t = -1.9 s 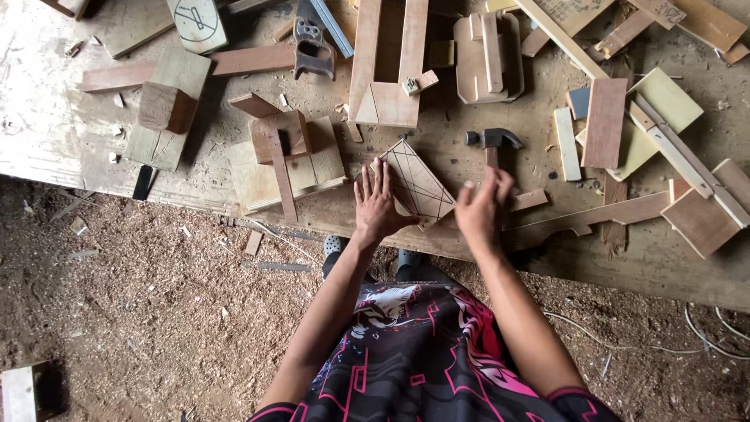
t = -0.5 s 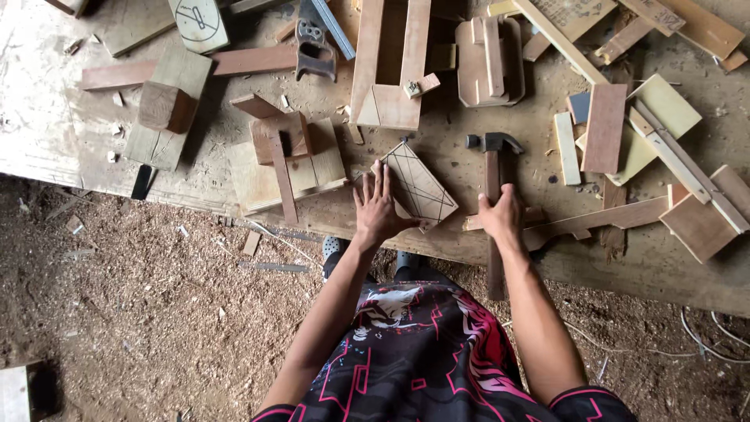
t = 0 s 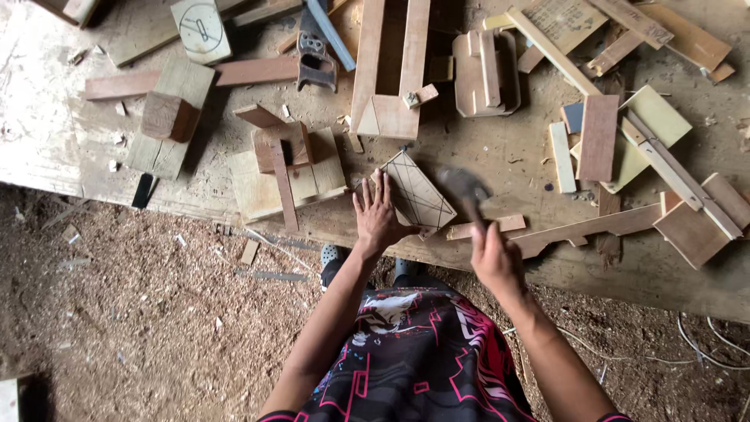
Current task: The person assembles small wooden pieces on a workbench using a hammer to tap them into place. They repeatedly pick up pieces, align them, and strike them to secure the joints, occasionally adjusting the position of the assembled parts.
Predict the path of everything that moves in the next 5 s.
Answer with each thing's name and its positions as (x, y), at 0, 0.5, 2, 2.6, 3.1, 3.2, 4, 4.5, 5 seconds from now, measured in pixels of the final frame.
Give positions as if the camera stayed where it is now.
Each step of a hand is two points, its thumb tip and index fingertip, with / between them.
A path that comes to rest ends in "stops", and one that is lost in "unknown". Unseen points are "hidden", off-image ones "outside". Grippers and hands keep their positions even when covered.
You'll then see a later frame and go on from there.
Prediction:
claw hammer with wooden handle: (476, 218) (467, 228) (458, 204) (433, 194) (459, 202) (462, 211) (490, 182) stops
right hand: (475, 232)/(480, 234) (469, 236)/(481, 229) (458, 214)/(463, 212) (437, 204)/(450, 191) (454, 210)/(464, 203) (458, 222)/(470, 215) (421, 206)/(418, 180) (422, 211)/(419, 183) (410, 206)/(412, 177)

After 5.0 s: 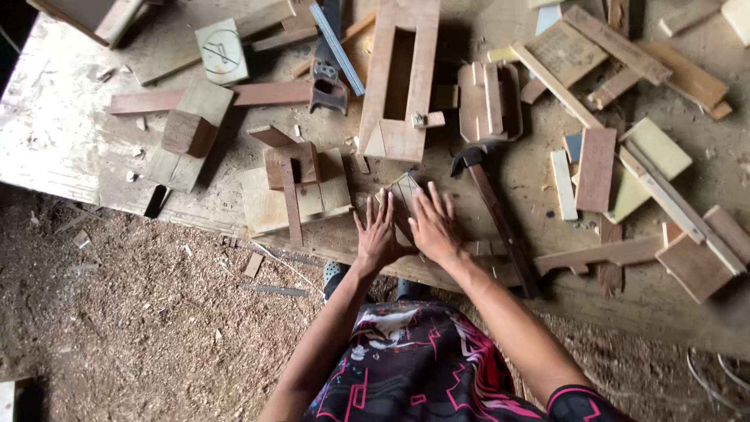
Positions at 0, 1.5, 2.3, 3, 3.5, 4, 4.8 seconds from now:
small wooden board with crisscross lines: (409, 210) (408, 208) (420, 210) (410, 208) (409, 207) (461, 188) (468, 187)
left hand: (419, 251)/(389, 191) (282, 216)/(267, 194) (256, 204)/(247, 184) (271, 205)/(267, 190) (336, 211)/(339, 199) (447, 201)/(449, 183) (463, 189)/(463, 185)
right hand: (409, 219)/(412, 191) (433, 191)/(462, 179) (448, 225)/(464, 226) (422, 231)/(437, 209) (420, 235)/(433, 207) (481, 203)/(449, 208) (491, 203)/(457, 206)

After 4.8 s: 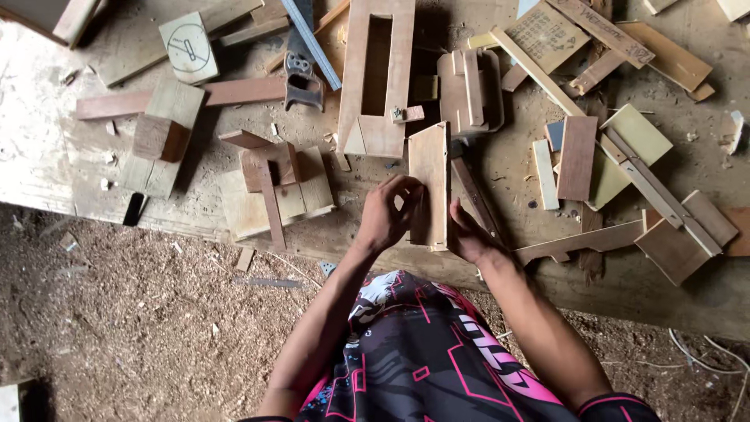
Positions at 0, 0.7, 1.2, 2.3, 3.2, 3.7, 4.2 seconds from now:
small wooden board with crisscross lines: (429, 186) (406, 184) (410, 170) (411, 214) (384, 194) (395, 197) (387, 191)
left hand: (419, 192)/(419, 188) (398, 186)/(400, 186) (394, 176)/(396, 182) (408, 199)/(401, 212) (379, 201)/(377, 207) (390, 202)/(387, 196) (388, 203)/(384, 189)
right hand: (455, 201)/(424, 203) (443, 194)/(426, 207) (448, 203)/(443, 208) (469, 207)/(462, 213) (469, 208)/(467, 209) (477, 205)/(478, 206) (472, 206)/(495, 189)

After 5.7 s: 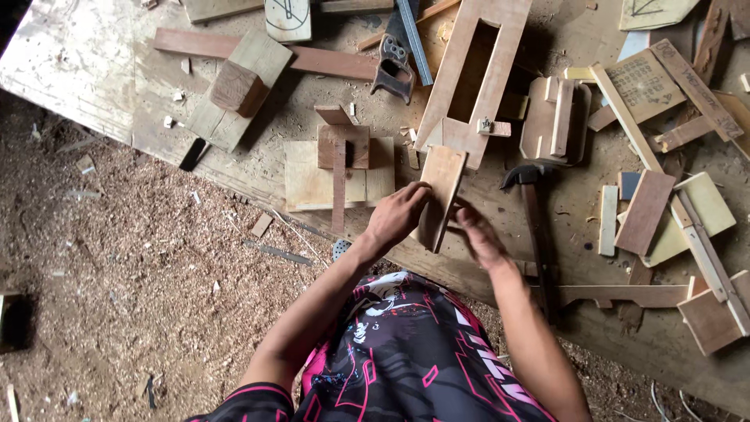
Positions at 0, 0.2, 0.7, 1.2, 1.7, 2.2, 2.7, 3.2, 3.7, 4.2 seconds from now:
small wooden board with crisscross lines: (439, 197) (413, 186) (339, 131) (336, 153) (337, 154) (295, 121) (304, 112) (306, 115) (306, 113) (318, 117)
left hand: (414, 208)/(427, 187) (400, 196)/(404, 182) (307, 151)/(310, 135) (308, 156)/(313, 153) (310, 160)/(315, 156) (271, 133)/(255, 106) (271, 119)/(264, 103) (263, 122)/(255, 106) (268, 127)/(256, 106) (286, 149)/(273, 127)
right hand: (460, 218)/(448, 200) (418, 217)/(404, 196) (322, 170)/(356, 145) (336, 169)/(356, 171) (340, 170)/(352, 177) (314, 117)/(310, 111) (326, 108)/(322, 103) (325, 124)/(317, 95) (316, 147)/(315, 94) (340, 181)/(368, 148)

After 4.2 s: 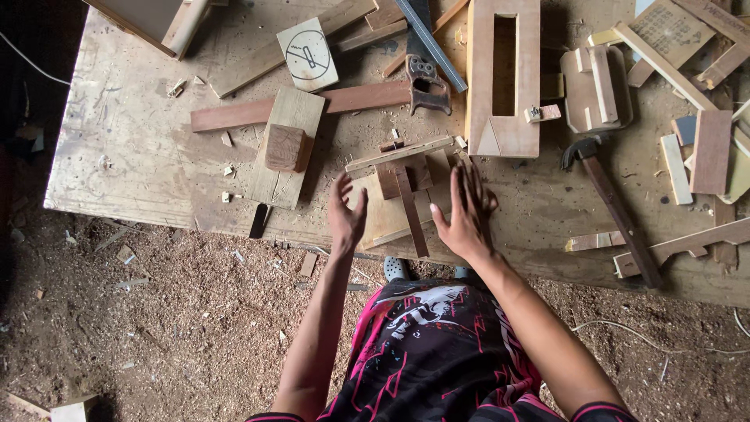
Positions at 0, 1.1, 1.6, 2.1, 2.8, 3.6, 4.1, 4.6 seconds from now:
claw hammer with wooden handle: (609, 199) (608, 195) (602, 189) (573, 200) (585, 223) stops
small wooden board with crisscross lines: (400, 154) (400, 154) (400, 154) (400, 154) (403, 174) (608, 161) (586, 160) (576, 164)
wooden jig with block, base and stick handle: (403, 189) (409, 182) (406, 177) (407, 198) (401, 202) (436, 184) (459, 189) (442, 194)
left hand: (365, 191)/(345, 172) (416, 200)/(406, 198) (417, 189)/(410, 197) (414, 197)/(409, 197) (419, 201)/(411, 208) (446, 193)/(443, 205) (474, 196)/(464, 212) (463, 198)/(457, 212)
right hand: (432, 209)/(458, 170) (590, 210)/(630, 199) (580, 196)/(612, 179) (555, 201)/(573, 192) (442, 175)/(438, 173) (585, 214)/(586, 214) (582, 211)/(583, 214) (571, 202)/(570, 205)

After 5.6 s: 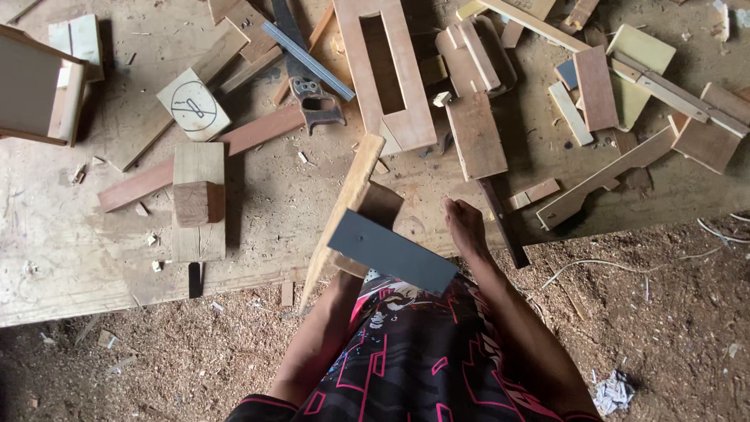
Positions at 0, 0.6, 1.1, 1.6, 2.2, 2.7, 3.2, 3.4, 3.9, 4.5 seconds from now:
claw hammer with wooden handle: (493, 205) (493, 205) (493, 205) (493, 205) (493, 205) (490, 197) (519, 184) (551, 167) (566, 169) (558, 162)
wooden jig with block, base and stick handle: (355, 225) (369, 215) (372, 198) (353, 200) (335, 209) (336, 210) (358, 197) stops
left hand: (377, 207)/(382, 214) (396, 218)/(401, 221) (381, 204)/(376, 212) (355, 203)/(363, 208) (345, 213)/(338, 228) (344, 217)/(327, 243) (363, 182)/(356, 204) (436, 182)/(428, 197) (469, 162)/(460, 168) (496, 100)/(481, 102)
right hand: (447, 202)/(448, 220) (460, 218)/(464, 235) (450, 215)/(449, 225) (440, 228)/(440, 233) (441, 227)/(443, 230) (481, 224)/(501, 205) (504, 214)/(513, 214) (527, 215)/(532, 230) (533, 217)/(535, 233) (527, 218)/(534, 240)

